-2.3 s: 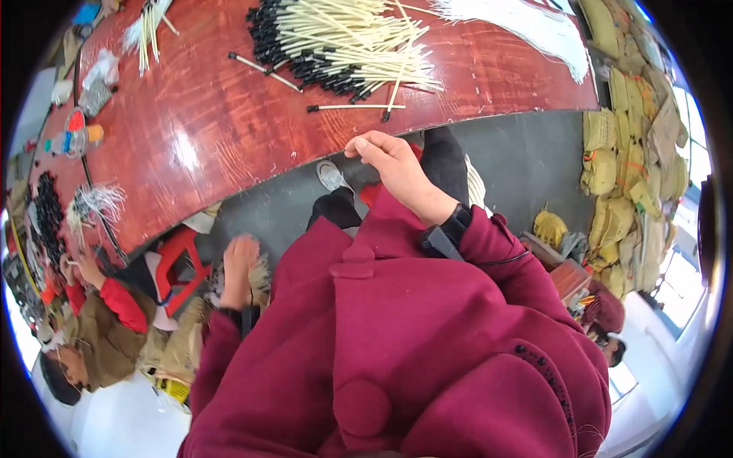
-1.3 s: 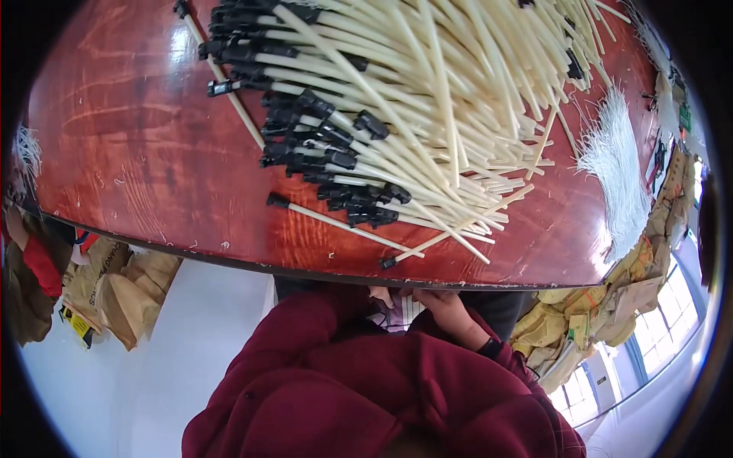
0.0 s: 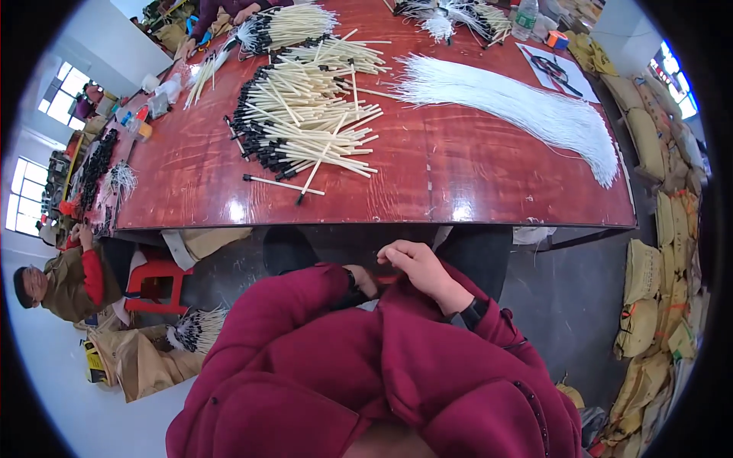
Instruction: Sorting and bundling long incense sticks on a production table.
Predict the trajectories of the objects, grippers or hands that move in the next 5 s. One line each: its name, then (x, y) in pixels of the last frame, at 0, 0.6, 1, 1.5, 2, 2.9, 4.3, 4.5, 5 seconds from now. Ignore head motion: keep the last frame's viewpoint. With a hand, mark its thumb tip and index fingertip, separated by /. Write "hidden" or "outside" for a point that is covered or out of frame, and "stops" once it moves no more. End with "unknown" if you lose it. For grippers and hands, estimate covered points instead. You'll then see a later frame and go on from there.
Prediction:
pile of cream sticks with black tips: (300, 114) (300, 114) (300, 114) (300, 114) (300, 114) (314, 101) (318, 111) stops
left hand: (371, 298)/(376, 293) (395, 318)/(404, 310) (400, 293)/(401, 285) (377, 274)/(378, 273) (312, 204)/(297, 158) (349, 156)/(365, 130) (312, 152)/(308, 121) (280, 204)/(288, 198) (303, 332)/(309, 326)
right hand: (390, 253)/(384, 259) (378, 268)/(374, 277) (374, 265)/(370, 270) (386, 252)/(376, 258) (406, 228)/(395, 229) (393, 187)/(389, 182) (443, 212)/(442, 199) (503, 206)/(489, 201) (520, 158)/(503, 162)

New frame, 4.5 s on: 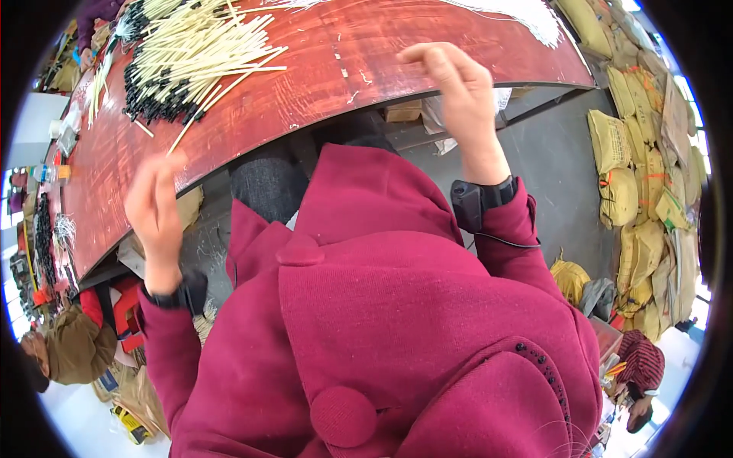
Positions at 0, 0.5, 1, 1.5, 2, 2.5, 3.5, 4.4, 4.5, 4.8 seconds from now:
pile of cream sticks with black tips: (195, 63) (195, 63) (195, 63) (195, 63) (187, 58) (188, 42) (192, 52) stops
cream hollow stick with black tip: (140, 124) (140, 124) (140, 124) (140, 124) (140, 124) (140, 124) (133, 125) (164, 145) (169, 149) (201, 114)
cream hollow stick with black tip: (190, 137) (190, 137) (190, 137) (190, 137) (202, 124) (205, 123) (211, 122) stops
left hand: (172, 168)/(180, 158) (280, 291)/(284, 282) (358, 267)/(362, 261) (265, 260)/(272, 259) (224, 127)/(190, 81) (226, 95)/(210, 50) (152, 135)/(151, 125) (154, 131)/(155, 121) (207, 117)/(208, 109) (241, 85)/(240, 76)
right hand: (423, 54)/(404, 56) (427, 5)/(407, 16) outside outside/(342, 11) (276, 68)/(266, 38) (266, 75)/(245, 44) (279, 89)/(261, 57) (287, 78)/(273, 55) (302, 65)/(290, 41) (372, 11)/outside

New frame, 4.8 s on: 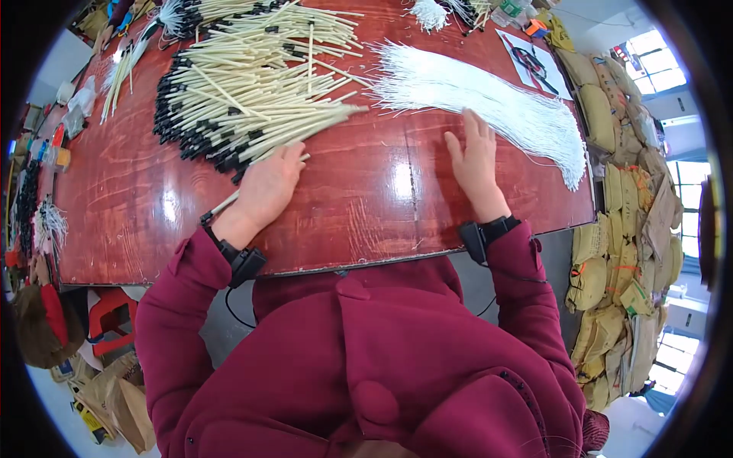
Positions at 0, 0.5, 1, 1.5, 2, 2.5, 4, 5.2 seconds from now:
pile of cream sticks with black tips: (252, 97) (256, 113) stops
cream hollow stick with black tip: (254, 189) (290, 189) (380, 127) (330, 201) (274, 214) (238, 217) (276, 213) (314, 203)
thin white string: hidden (501, 143) (512, 146) (490, 187) (426, 180) (409, 183) (417, 177) (436, 174)
left hand: (303, 169)/(303, 156) (343, 180)/(336, 168) (435, 121)/(431, 113) (386, 203)/(382, 198) (324, 200)/(313, 199) (274, 207)/(262, 196) (333, 207)/(334, 200) (323, 202)/(321, 199)
right hand: (448, 134)/(461, 112) (456, 155)/(473, 134) (461, 160)/(474, 137) (445, 193)/(454, 163) (409, 225)/(416, 181) (415, 220)/(419, 179) (394, 231)/(399, 182) (398, 224)/(406, 173)

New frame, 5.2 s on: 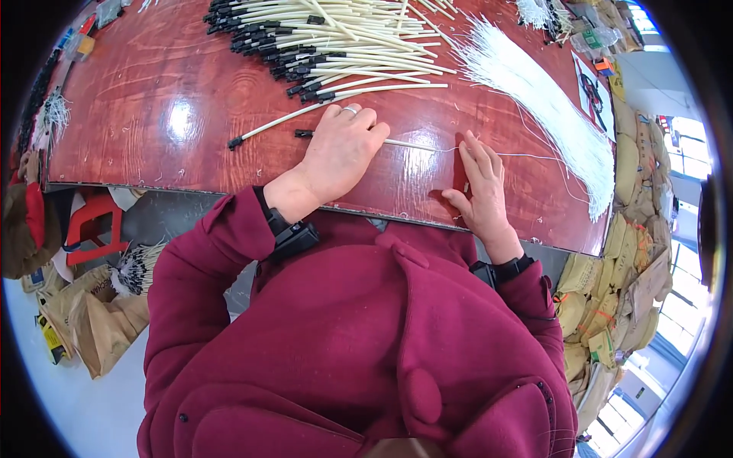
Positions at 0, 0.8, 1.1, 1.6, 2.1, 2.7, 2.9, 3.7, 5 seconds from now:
cream hollow stick with black tip: (366, 140) (369, 142) (379, 156) (398, 210) stops
cream hollow stick with black tip: (332, 101) (332, 101) (332, 101) (332, 101) (309, 101) (292, 114) (328, 133) (358, 139) (236, 149)
thin white string: (498, 155) (474, 154) (323, 145) (283, 191) stops
thin white string: hidden hidden hidden hidden hidden (539, 148) (512, 165) (481, 180) (439, 149)
left hand: (375, 143)/(375, 139) (314, 152)/(311, 133) (226, 138)/(221, 138) (333, 179)/(331, 165) (317, 117)/(321, 104) (312, 108)/(316, 101) (370, 132)/(368, 119) (408, 150)/(403, 147) (271, 138)/(266, 136)
right hand: (441, 190)/(464, 143) (419, 157)/(422, 130) (431, 172)/(437, 166) (442, 210)/(452, 188) (460, 184)/(468, 160) (496, 148)/(513, 128) (470, 188)/(482, 158) (465, 220)/(476, 179) (477, 196)/(486, 157)

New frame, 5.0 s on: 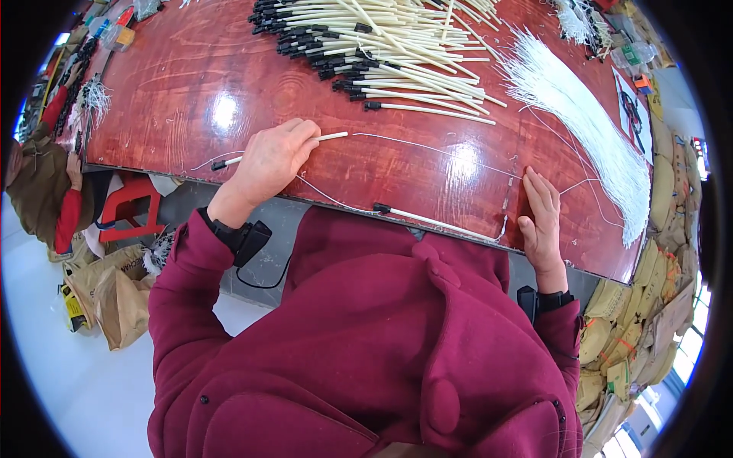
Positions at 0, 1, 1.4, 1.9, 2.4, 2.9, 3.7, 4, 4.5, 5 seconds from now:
cream hollow stick with black tip: (281, 149) (367, 140) (438, 147) (416, 142) (411, 154) (419, 166) (437, 189) (443, 209) (452, 229) (452, 229)
thin white string: (481, 164) (509, 178) (502, 175) (488, 171) (489, 177) (494, 188) (360, 169) (335, 182) (343, 194) (343, 194)
thin white string: hidden hidden hidden hidden hidden hidden hidden hidden (568, 177) (560, 204)
left hand: (316, 142)/(311, 139) (403, 152)/(404, 149) (409, 132)/(399, 114) (371, 120)/(353, 119) (362, 118)/(354, 116) (351, 149)/(346, 144) (210, 132)/(203, 135) (272, 144)/(274, 120) (405, 214)/(414, 200) (512, 151)/(517, 148)
right hand: (515, 215)/(527, 176) (501, 211)/(516, 167) (501, 186)/(522, 149) (465, 165)/(466, 158) (468, 167)/(469, 164) (475, 179)/(477, 177) (485, 205)/(489, 200) (494, 223)/(502, 210) (527, 169)/(546, 143) (512, 228)/(528, 186)

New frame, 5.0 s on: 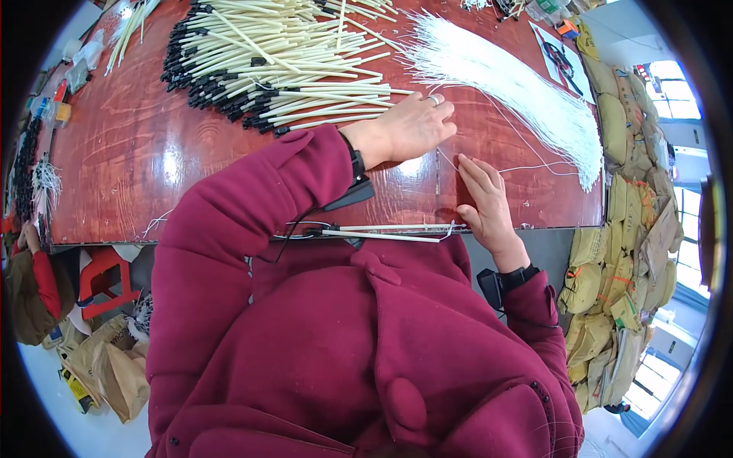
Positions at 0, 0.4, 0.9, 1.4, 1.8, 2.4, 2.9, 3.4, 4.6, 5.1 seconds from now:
cream hollow stick with black tip: (332, 119) (332, 119) (332, 119) (332, 119) (332, 119) (339, 125) (215, 193) (226, 195) (320, 153) (373, 203)
thin white string: (498, 171) (489, 171) (480, 164) (436, 146) (429, 149) (454, 148) (427, 150) (425, 150) (446, 151) (267, 215)
left hand: (436, 133)/(440, 129) (396, 155)/(397, 145) (387, 147)/(382, 141) (300, 162)/(293, 161) (291, 165)/(279, 161) (373, 127)/(373, 121) (239, 183)/(235, 181) (256, 184)/(254, 179) (270, 143)/(259, 144) (140, 186)/(124, 178)
right hand: (454, 208)/(462, 163) (457, 206)/(471, 156) (455, 203)/(470, 153) (446, 199)/(467, 139) (451, 194)/(466, 143) (450, 190)/(465, 141) (448, 195)/(466, 142) (446, 195)/(467, 141) (384, 161)/(377, 146) (440, 201)/(442, 189)

